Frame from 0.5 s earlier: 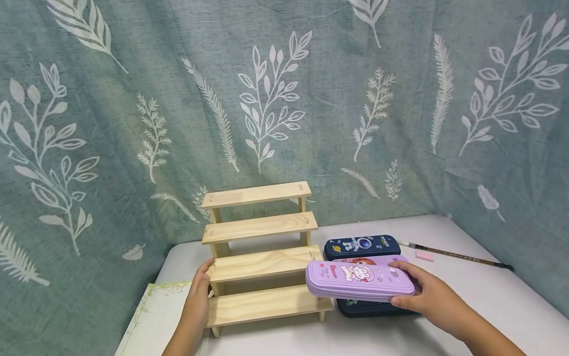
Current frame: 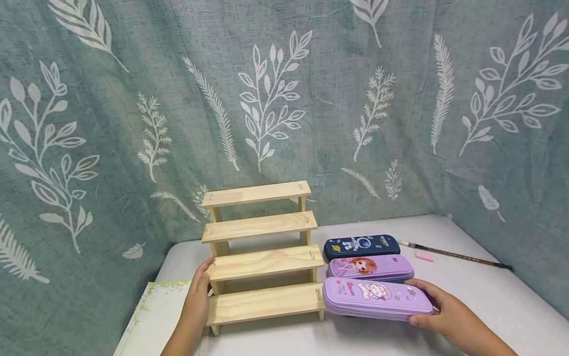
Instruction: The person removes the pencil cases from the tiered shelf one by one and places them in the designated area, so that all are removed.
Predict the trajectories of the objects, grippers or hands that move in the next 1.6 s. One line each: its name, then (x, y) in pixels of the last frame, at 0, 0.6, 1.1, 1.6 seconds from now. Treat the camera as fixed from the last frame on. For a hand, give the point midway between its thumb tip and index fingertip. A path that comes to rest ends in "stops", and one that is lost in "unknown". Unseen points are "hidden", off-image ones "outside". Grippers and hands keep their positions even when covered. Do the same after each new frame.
lilac pencil case with white bunny cartoon: (377, 297) (394, 305) (407, 324) hidden
right hand: (408, 294) (428, 302) (435, 314) unknown

